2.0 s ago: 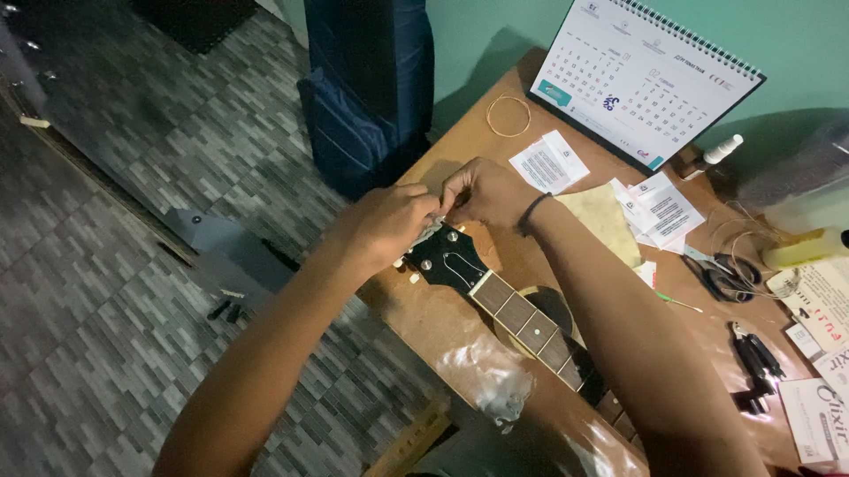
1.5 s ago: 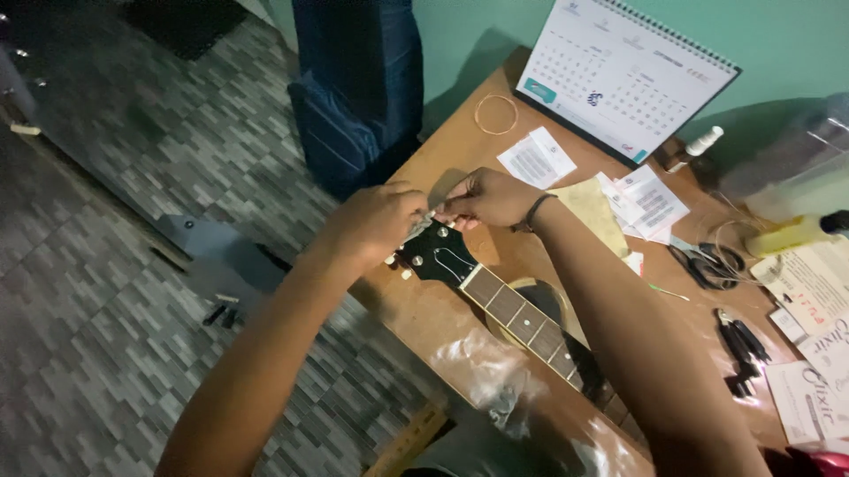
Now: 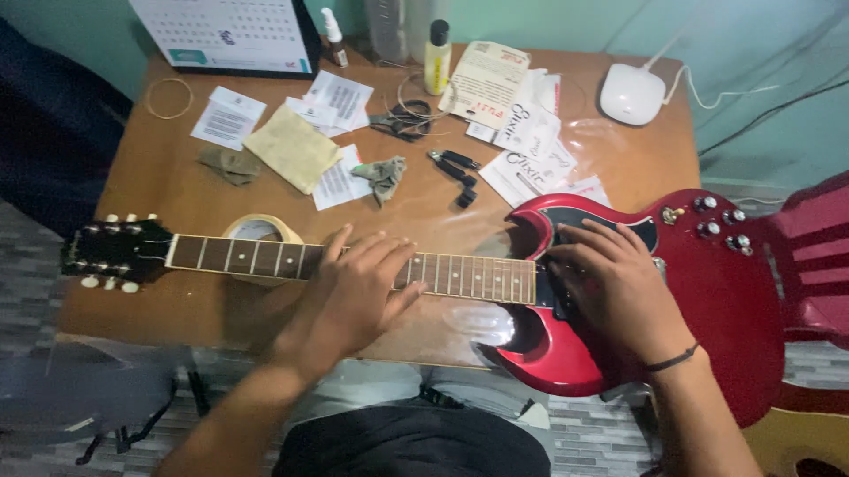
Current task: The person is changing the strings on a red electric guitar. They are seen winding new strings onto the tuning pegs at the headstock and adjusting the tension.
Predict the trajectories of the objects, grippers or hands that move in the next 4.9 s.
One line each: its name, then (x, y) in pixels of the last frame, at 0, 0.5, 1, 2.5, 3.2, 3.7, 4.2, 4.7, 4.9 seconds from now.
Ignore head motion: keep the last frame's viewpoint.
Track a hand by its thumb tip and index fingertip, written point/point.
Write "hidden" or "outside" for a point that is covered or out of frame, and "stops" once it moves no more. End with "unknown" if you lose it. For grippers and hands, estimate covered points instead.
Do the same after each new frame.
red electric guitar: (491, 278) (440, 268) (337, 274) (324, 272) (324, 270) (324, 270) (321, 270) stops
cream tuning peg: (153, 217) (153, 217) (153, 217) (121, 236) stops
left hand: (424, 284)/(413, 246) (359, 322)/(354, 275) (270, 320)/(230, 266) (127, 235)/(112, 238) (129, 235)/(92, 251) (109, 232)/(129, 240) (152, 231)/(95, 236) (125, 233)/(117, 246) (137, 237)/(90, 243)
right hand: (558, 277)/(551, 256) (493, 276)/(490, 266) (447, 290)/(444, 270) (442, 273)/(447, 249) (451, 270)/(455, 250) (447, 272)/(453, 243) (437, 273)/(442, 247) (421, 275)/(421, 254) (366, 287)/(361, 260)

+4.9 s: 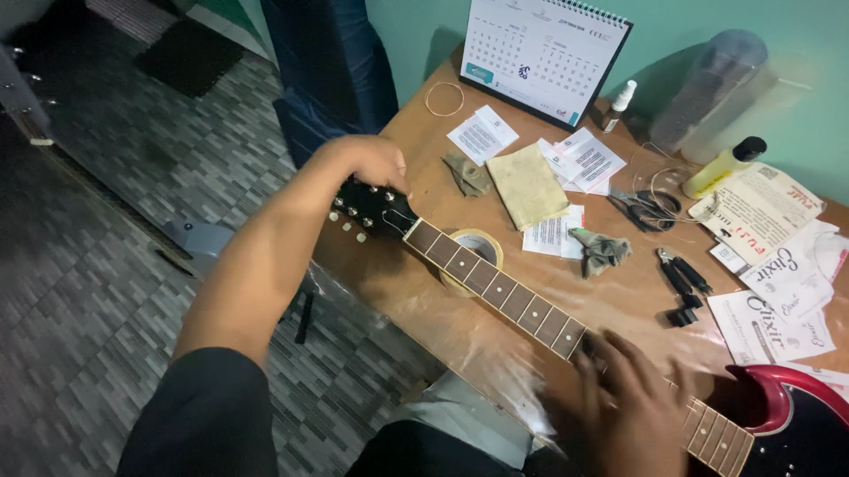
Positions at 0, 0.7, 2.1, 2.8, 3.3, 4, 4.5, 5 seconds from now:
red electric guitar: (536, 314) (563, 337) stops
left hand: (411, 199)/(386, 187) (405, 194)/(403, 193) (405, 190)/(398, 191) (415, 203)/(387, 192) (409, 201)/(403, 163) (414, 200)/(404, 192) (401, 190)/(402, 190) (412, 200)/(402, 163)
right hand: (580, 363)/(590, 337) (464, 278)/(472, 253) (466, 275)/(475, 258) (465, 276)/(476, 259) (464, 277)/(474, 259) (466, 276)/(473, 260) (467, 275)/(477, 273) (467, 276)/(472, 267)

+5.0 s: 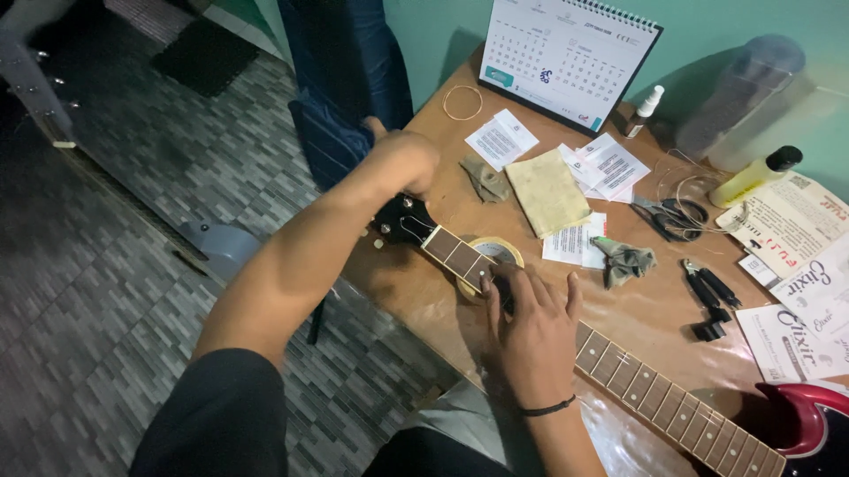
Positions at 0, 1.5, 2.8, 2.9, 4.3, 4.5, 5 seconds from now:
left hand: (430, 204)/(420, 166) (416, 198)/(411, 181) (428, 202)/(416, 196) (428, 199)/(408, 197) (430, 200)/(405, 194) (427, 184)/(405, 182) (414, 199)/(411, 171)

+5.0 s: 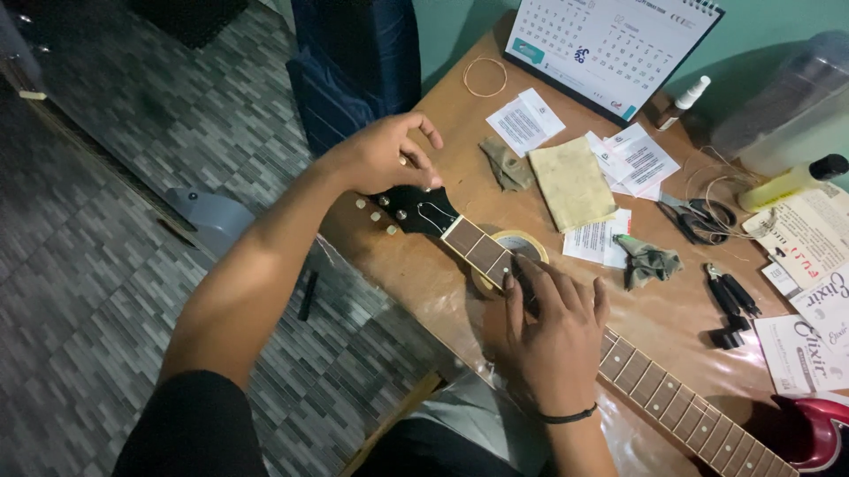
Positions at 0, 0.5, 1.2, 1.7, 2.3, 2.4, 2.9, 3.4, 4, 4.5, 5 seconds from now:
red electric guitar: (614, 358) (617, 353) (539, 293) (526, 279) (520, 275) (520, 275) (518, 274) (521, 276) (520, 276) (530, 280) (527, 281)
left hand: (439, 186)/(436, 153) (428, 185)/(450, 160) (434, 189)/(418, 179) (442, 208)/(426, 173) (440, 202)/(425, 171) (435, 198)/(424, 172) (441, 201)/(425, 170) (442, 202)/(425, 169) (438, 201)/(425, 167) (527, 294)/(509, 253) (523, 293)/(501, 243)
right hand: (513, 283)/(519, 262) (515, 283)/(520, 260) (500, 205)/(500, 188) (445, 176)/(434, 173) (434, 171)/(427, 177) (440, 177)/(429, 177) (432, 173)/(431, 177) (433, 177)/(431, 180) (441, 171)/(434, 177) (428, 163)/(434, 176) (434, 174)/(432, 175)

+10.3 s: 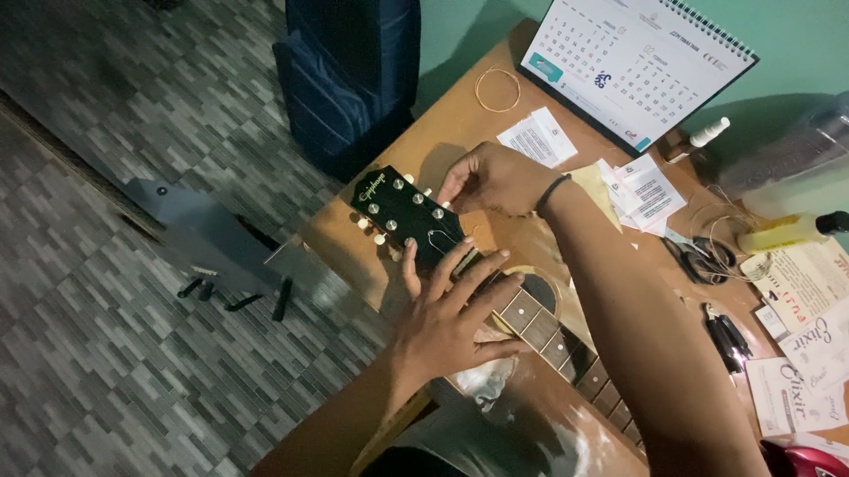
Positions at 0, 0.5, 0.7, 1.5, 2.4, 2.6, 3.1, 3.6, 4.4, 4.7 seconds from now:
red electric guitar: (537, 327) (536, 326) (536, 326) (536, 325) (537, 326) (535, 324) (537, 325) (538, 326) (555, 337) (547, 332)
cream tuning peg: (446, 205) (446, 205) (447, 205) (447, 206) (447, 204) (445, 203) (449, 204) (447, 203) (436, 191) (431, 190)
right hand: (448, 219)/(436, 209) (456, 207)/(443, 208) (450, 213)/(438, 206) (439, 206)/(440, 207) (452, 213)/(443, 207) (446, 203)/(443, 211) (449, 205)/(440, 206) (455, 217)/(440, 203) (440, 194)/(434, 203) (442, 192)/(441, 211)

